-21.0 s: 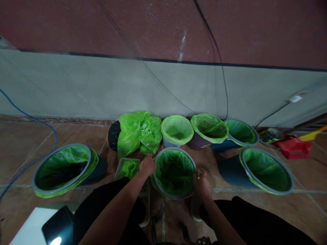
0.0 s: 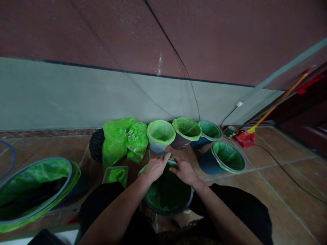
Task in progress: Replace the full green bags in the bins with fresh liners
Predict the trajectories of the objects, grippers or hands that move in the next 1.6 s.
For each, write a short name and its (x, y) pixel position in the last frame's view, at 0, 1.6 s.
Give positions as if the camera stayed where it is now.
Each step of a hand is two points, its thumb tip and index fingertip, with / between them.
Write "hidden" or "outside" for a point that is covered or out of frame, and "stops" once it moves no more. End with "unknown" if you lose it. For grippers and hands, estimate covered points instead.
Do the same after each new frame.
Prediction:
right hand: (172, 167)/(171, 159) (170, 159)/(169, 159)

